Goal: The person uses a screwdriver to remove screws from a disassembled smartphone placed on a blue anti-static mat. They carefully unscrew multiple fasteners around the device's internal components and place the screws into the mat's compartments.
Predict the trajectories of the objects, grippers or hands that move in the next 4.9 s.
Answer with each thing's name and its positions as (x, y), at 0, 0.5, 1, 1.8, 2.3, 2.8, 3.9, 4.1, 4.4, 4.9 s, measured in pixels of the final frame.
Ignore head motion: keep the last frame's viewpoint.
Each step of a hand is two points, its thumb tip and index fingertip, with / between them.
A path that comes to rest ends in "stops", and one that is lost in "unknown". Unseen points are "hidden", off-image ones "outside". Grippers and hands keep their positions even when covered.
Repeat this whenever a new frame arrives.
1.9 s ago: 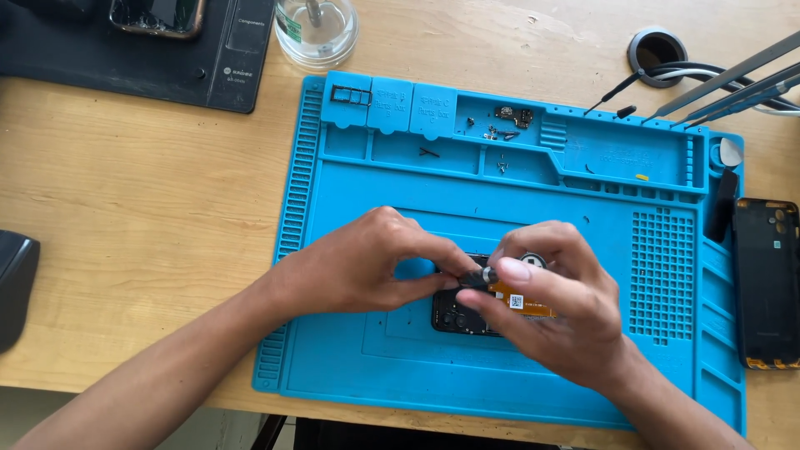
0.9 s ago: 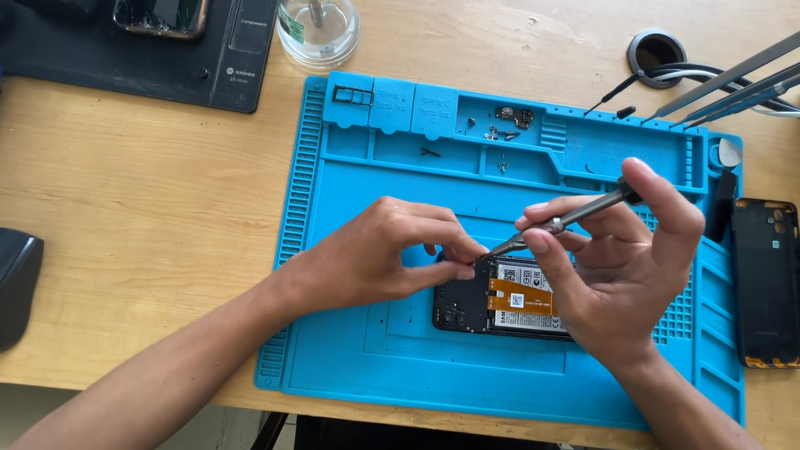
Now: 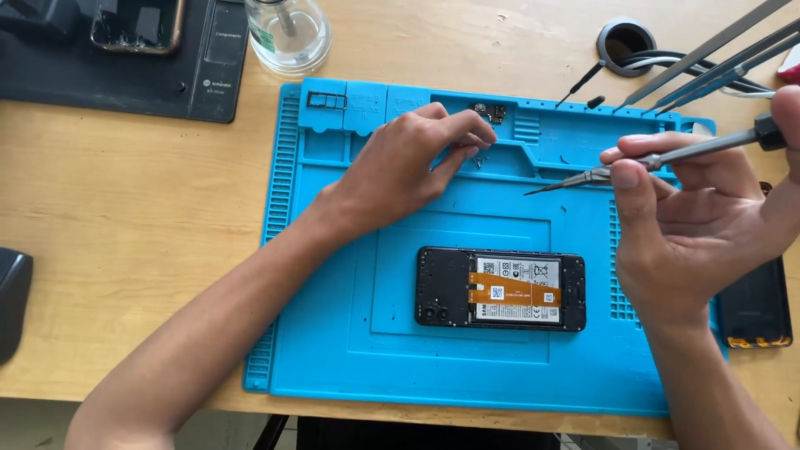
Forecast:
silver precision screwdriver with black cap: (656, 161) (515, 258) (503, 260) (501, 271) (492, 278) (491, 280) (495, 284) (495, 286) (496, 279) (489, 276)
left hand: (477, 154)/(493, 140) (471, 283)/(477, 268) (471, 291)/(482, 274) (475, 294)/(488, 280) (491, 307)/(520, 258) (490, 317)/(519, 278) (484, 305)/(516, 285) (510, 300)/(471, 273) (484, 300)/(510, 287) (434, 269)/(457, 242)
right hand: (622, 153)/(777, 98) (483, 280)/(526, 223) (471, 288)/(513, 234) (477, 297)/(481, 265) (508, 306)/(500, 272) (518, 329)/(501, 270) (534, 320)/(504, 275) (515, 324)/(490, 294) (559, 330)/(501, 272) (482, 290)/(493, 267)

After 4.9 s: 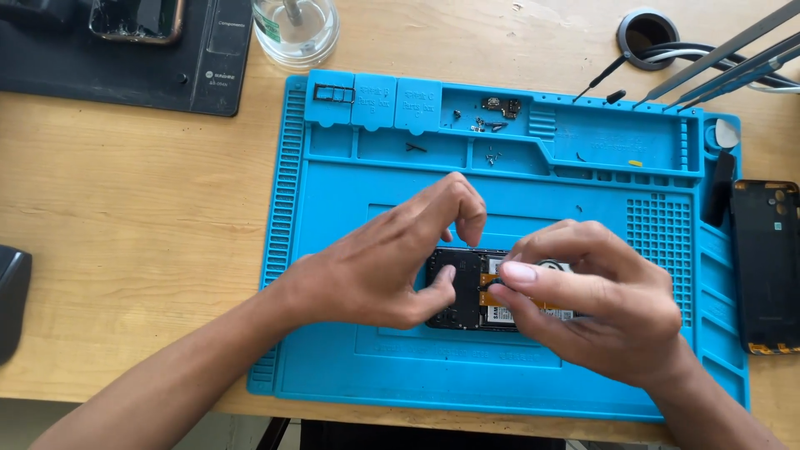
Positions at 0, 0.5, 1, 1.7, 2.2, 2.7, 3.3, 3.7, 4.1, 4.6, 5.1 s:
silver precision screwdriver with black cap: (506, 280) (503, 276) (511, 275) (556, 225) (531, 234) (525, 238) (525, 241) (526, 241) (519, 257) (521, 266) (527, 262)
left hand: (448, 271)/(473, 244) (445, 252)/(481, 234) (438, 250)/(477, 229) (472, 287)/(484, 263) (469, 287)/(480, 279) (471, 291)/(479, 282) (471, 291)/(483, 282) (472, 290)/(482, 284) (474, 289)/(481, 287) (472, 294)/(484, 288) (478, 294)/(500, 272)
right hand: (498, 294)/(512, 271) (494, 302)/(506, 256) (513, 302)/(502, 262) (528, 250)/(587, 158) (507, 258)/(551, 169) (503, 267)/(538, 180) (502, 272)/(540, 190) (504, 270)/(543, 189) (494, 288)/(517, 230) (492, 317)/(525, 240) (506, 287)/(524, 231)

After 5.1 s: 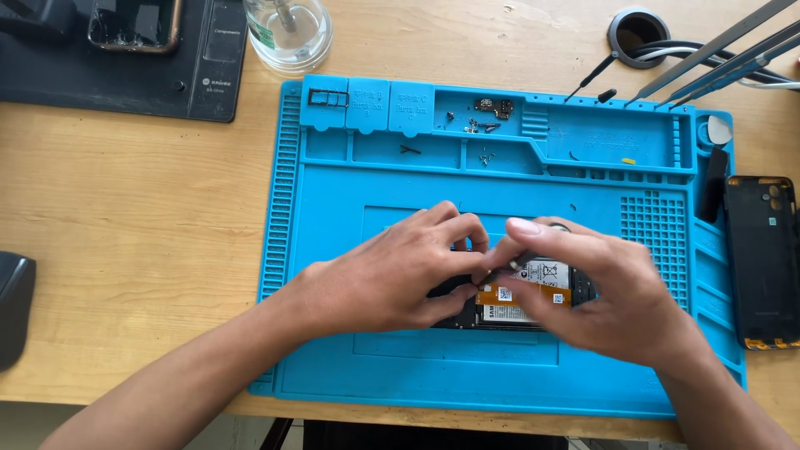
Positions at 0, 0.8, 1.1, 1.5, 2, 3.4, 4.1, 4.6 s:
silver precision screwdriver with black cap: (519, 260) (581, 233) (579, 232) (573, 236) (581, 232) (522, 251) (546, 240) (655, 178)
left hand: (473, 293)/(495, 271) (455, 282)/(487, 261) (477, 272)/(469, 273) (476, 293)/(483, 274) (462, 278)/(481, 265) (467, 290)/(477, 281) (478, 287)/(478, 270) (484, 161)/(486, 154)
right hand: (500, 286)/(515, 229) (571, 239)/(610, 166) (570, 239)/(607, 168) (566, 242)/(604, 171) (574, 234)/(614, 165) (509, 267)/(537, 210) (531, 257)/(580, 196) (635, 166)/(746, 107)

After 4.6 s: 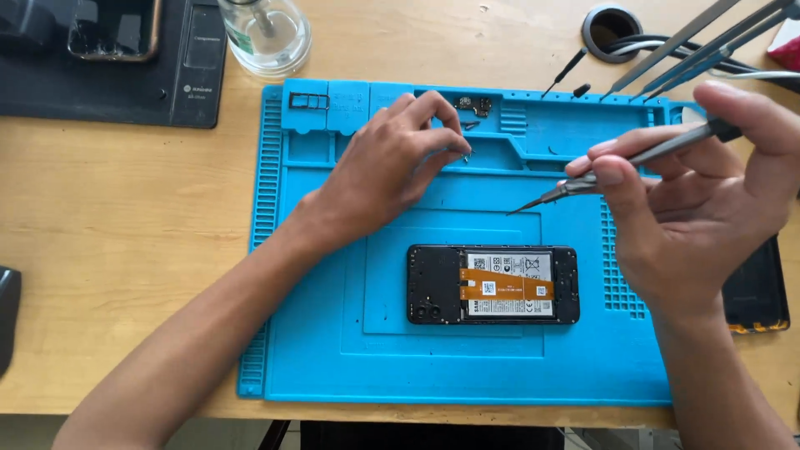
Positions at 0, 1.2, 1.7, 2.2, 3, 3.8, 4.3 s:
silver precision screwdriver with black cap: (619, 167) (478, 296) (475, 300) (461, 313) (460, 323) (469, 333) (466, 314)
left hand: (461, 158)/(463, 151) (450, 324)/(468, 272) (445, 333)/(470, 279) (445, 337)/(469, 271) (462, 359)/(444, 311) (444, 345)/(469, 333) (453, 340)/(430, 322)
right hand: (601, 157)/(697, 96) (450, 330)/(494, 276) (443, 334)/(482, 282) (447, 331)/(474, 318) (494, 356)/(472, 333) (444, 349)/(467, 330) (463, 339)/(463, 308)

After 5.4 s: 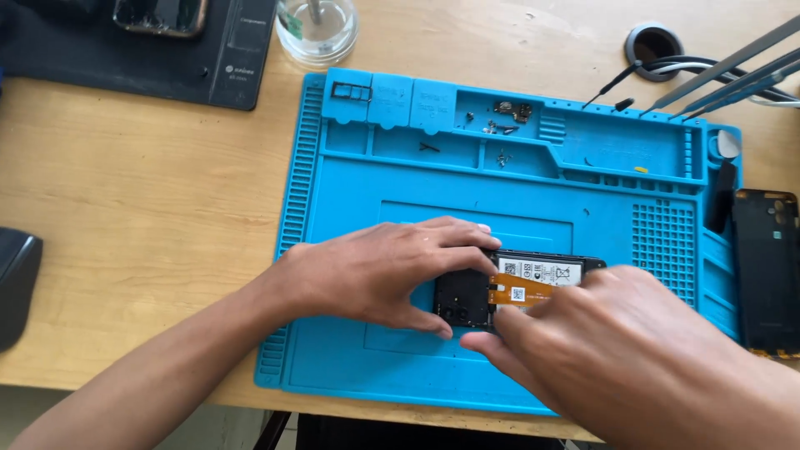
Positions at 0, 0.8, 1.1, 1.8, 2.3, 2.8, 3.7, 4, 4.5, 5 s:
silver precision screwdriver with black cap: hidden (502, 346) hidden hidden hidden hidden (482, 338) (537, 300) (627, 239) (713, 180)
left hand: (448, 338)/(491, 276) (449, 337)/(490, 279) (448, 338)/(490, 278) (480, 331)/(493, 312) (483, 343)/(516, 299) (469, 335)/(512, 309) (469, 333)/(522, 294) (460, 334)/(517, 295) (478, 312)/(481, 282) (494, 235)/(496, 233)
right hand: (476, 349)/(540, 351) (498, 378)/(510, 374) (476, 366)/(511, 358) (513, 377)/(491, 375) (504, 367)/(488, 375) (542, 367)/(512, 383) (527, 364)/(499, 379) (529, 363)/(518, 387) (567, 337)/(504, 335) (682, 196)/(738, 148)

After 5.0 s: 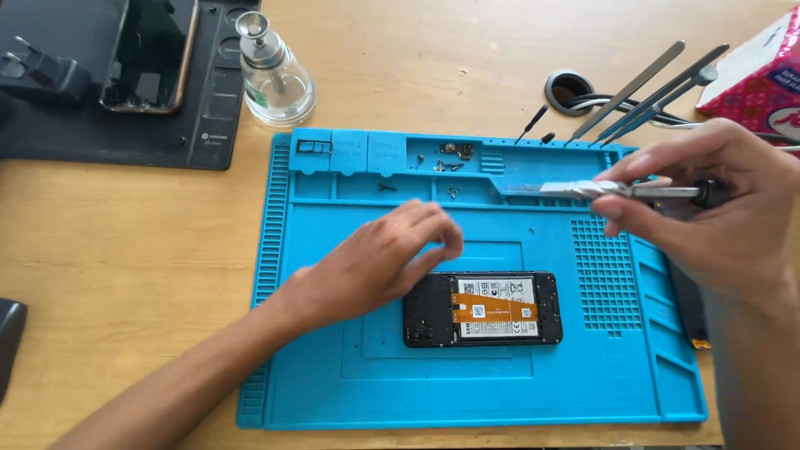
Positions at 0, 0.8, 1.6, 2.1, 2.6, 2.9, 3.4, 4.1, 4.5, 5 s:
silver precision screwdriver with black cap: (619, 191) (605, 173) (536, 260) (522, 252) (524, 250) (524, 249) (525, 282) (495, 320) (490, 320) (482, 333)
left hand: (450, 256)/(452, 254) (448, 188)/(458, 181) (486, 298)/(496, 251) (478, 288)/(496, 254) (476, 290)/(495, 256) (479, 287)/(491, 261) (487, 314)/(497, 289) (461, 343)/(473, 333) (457, 339)/(468, 332) (467, 353)/(488, 341)
right hand: (598, 207)/(632, 164) (625, 172)/(623, 176) (527, 279)/(537, 235) (567, 250)/(555, 214) (589, 234)/(569, 222) (590, 236)/(572, 222) (500, 304)/(499, 270) (481, 355)/(516, 294) (474, 351)/(509, 298) (497, 359)/(506, 333)

